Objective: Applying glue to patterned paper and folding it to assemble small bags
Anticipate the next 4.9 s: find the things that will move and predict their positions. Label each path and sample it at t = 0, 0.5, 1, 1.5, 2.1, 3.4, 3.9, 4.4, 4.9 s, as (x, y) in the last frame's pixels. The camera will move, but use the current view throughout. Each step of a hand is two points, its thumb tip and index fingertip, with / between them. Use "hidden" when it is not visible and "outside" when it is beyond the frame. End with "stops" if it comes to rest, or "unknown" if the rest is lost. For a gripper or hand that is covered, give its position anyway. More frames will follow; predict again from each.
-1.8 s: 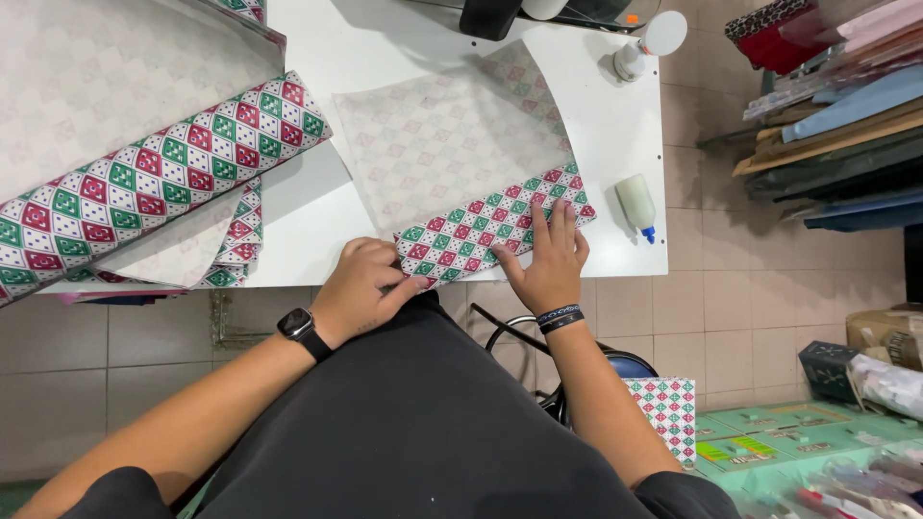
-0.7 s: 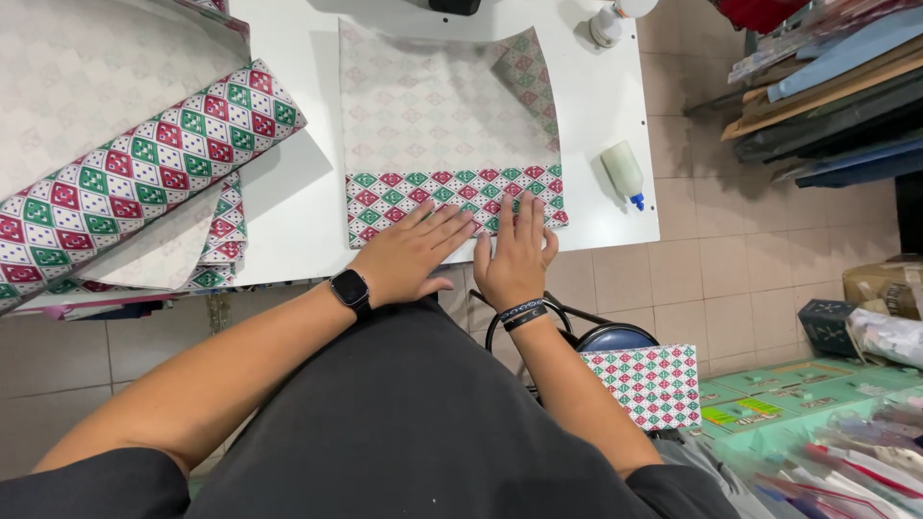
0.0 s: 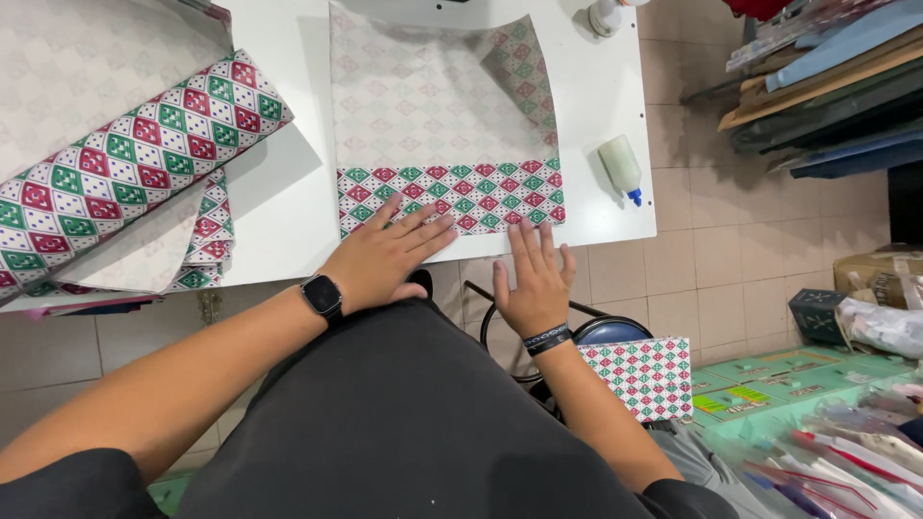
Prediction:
small sheet of red and green diamond-patterned paper: (446, 127) (446, 127) (446, 127) (446, 127) (446, 127) (476, 136) (487, 143) (455, 142) (445, 156)
left hand: (423, 297)/(452, 234) (350, 298)/(364, 244) (344, 299)/(346, 245) (467, 252)/(473, 237) (529, 224)/(547, 203) (521, 210)/(543, 175) (514, 222)/(518, 212) (468, 230)/(453, 237) (448, 227)/(413, 240)
right hand: (497, 262)/(511, 226) (522, 259)/(554, 224) (511, 258)/(565, 226) (473, 272)/(491, 229) (493, 273)/(521, 228) (519, 263)/(517, 228) (526, 263)/(525, 245) (575, 183)/(562, 176) (538, 150)/(525, 141)

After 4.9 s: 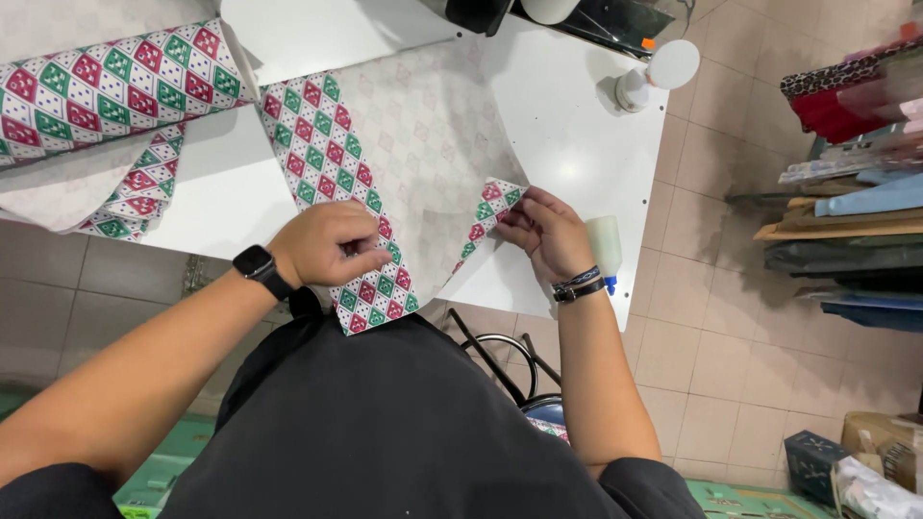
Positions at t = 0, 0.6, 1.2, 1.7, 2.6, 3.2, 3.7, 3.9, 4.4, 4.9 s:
small sheet of red and green diamond-patterned paper: (392, 180) (429, 189) (431, 188) (459, 174) (437, 169) (417, 159) (417, 162) (419, 160) (422, 160) (427, 160)
left hand: (394, 253)/(355, 255) (410, 249)/(373, 248) (396, 200)/(383, 185) (443, 197)/(443, 165) (439, 256)/(437, 239) (415, 257)/(403, 250) (408, 257)/(393, 256) (408, 256)/(393, 255) (407, 266)/(400, 255) (412, 274)/(405, 256)
right hand: (526, 203)/(516, 190) (555, 190)/(528, 183) (538, 212)/(526, 178) (529, 205)/(547, 157) (470, 195)/(493, 150) (430, 195)/(477, 155) (418, 239)/(455, 191) (416, 237)/(453, 190) (419, 238)/(451, 190) (422, 239)/(444, 191)

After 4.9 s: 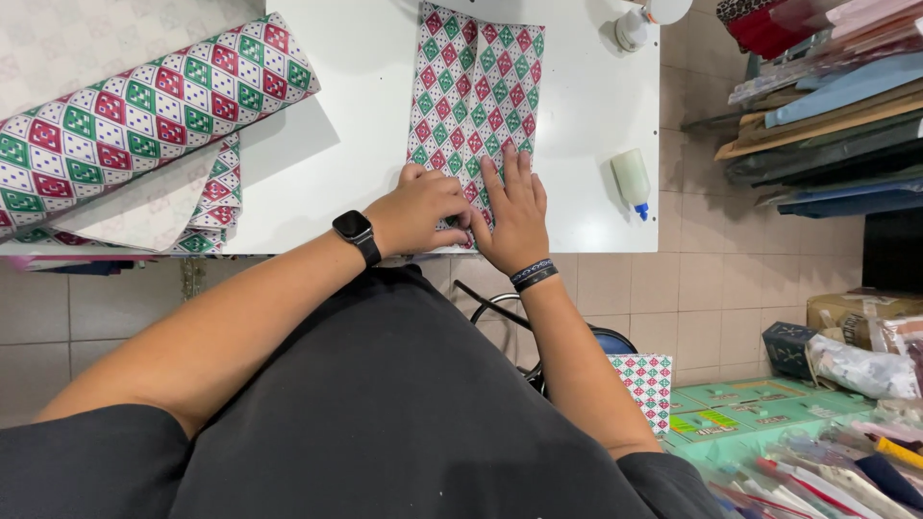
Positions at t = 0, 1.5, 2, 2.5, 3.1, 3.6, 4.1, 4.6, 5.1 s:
small sheet of red and green diamond-patterned paper: (473, 130) (465, 136) (465, 136) (465, 136) (465, 136) (465, 136) (465, 136) (453, 175) (437, 162)
left hand: (470, 240)/(459, 225) (451, 247)/(484, 192) (476, 215)/(488, 192) (497, 115)/(489, 56) (496, 110)/(472, 31) (496, 108)/(472, 28) (494, 103)/(467, 25) (424, 158)/(392, 164) (467, 155)/(472, 115)
right hand: (469, 207)/(484, 158) (504, 98)/(525, 51) (499, 81)/(522, 31) (494, 98)/(513, 42) (504, 126)/(512, 77) (516, 233)/(514, 182) (540, 295)/(535, 263) (493, 197)/(523, 159) (462, 169)/(478, 122)

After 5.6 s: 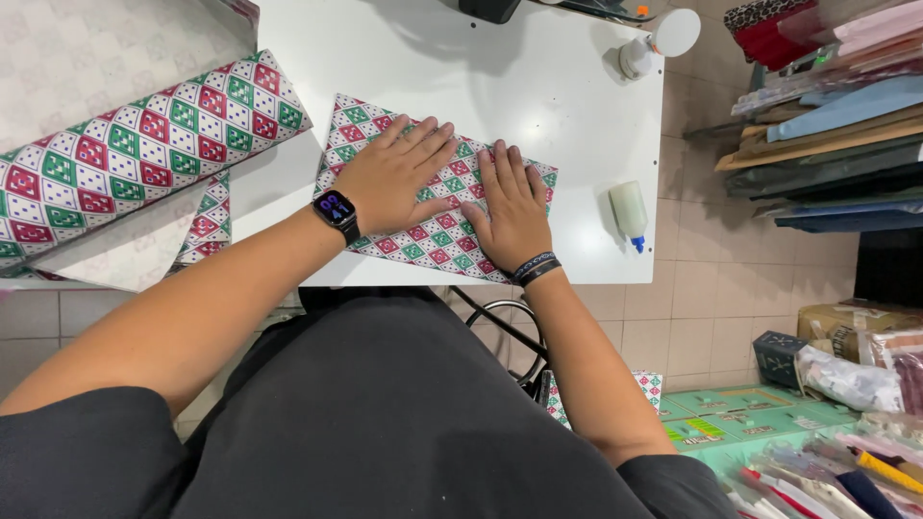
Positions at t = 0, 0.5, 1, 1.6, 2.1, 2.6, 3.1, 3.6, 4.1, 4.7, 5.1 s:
left hand: (455, 207)/(456, 142) (419, 192)/(408, 108) (401, 178)/(373, 94) (454, 199)/(469, 164) (449, 193)/(450, 140) (378, 170)/(378, 117) (357, 171)/(341, 114) (417, 158)/(392, 90) (413, 153)/(371, 81) stops
right hand: (460, 205)/(483, 152) (491, 213)/(518, 160) (528, 220)/(542, 177) (457, 197)/(471, 151) (453, 194)/(466, 147) (496, 198)/(505, 154) (517, 195)/(545, 157) (493, 181)/(543, 143) (497, 218)/(542, 175) (489, 297)/(526, 253) (496, 330)/(516, 300)

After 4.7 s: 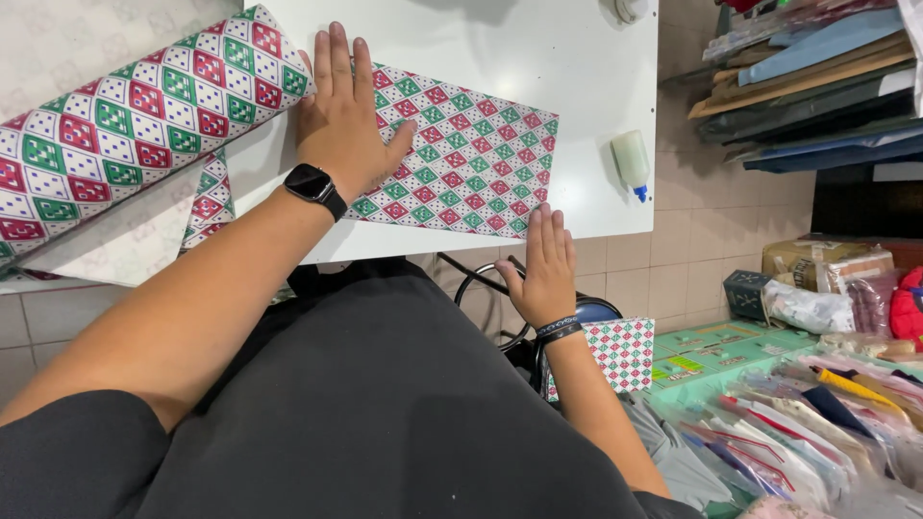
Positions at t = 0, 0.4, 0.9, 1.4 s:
small sheet of red and green diamond-patterned paper: (437, 151) (437, 151) (435, 215) (535, 276)
left hand: (412, 118)/(359, 38) (410, 119)/(356, 38) (421, 182)/(400, 103) (418, 216)/(399, 143)
right hand: (499, 260)/(534, 213) (510, 292)/(526, 260) (535, 247)/(532, 254) (601, 331)/(603, 336)

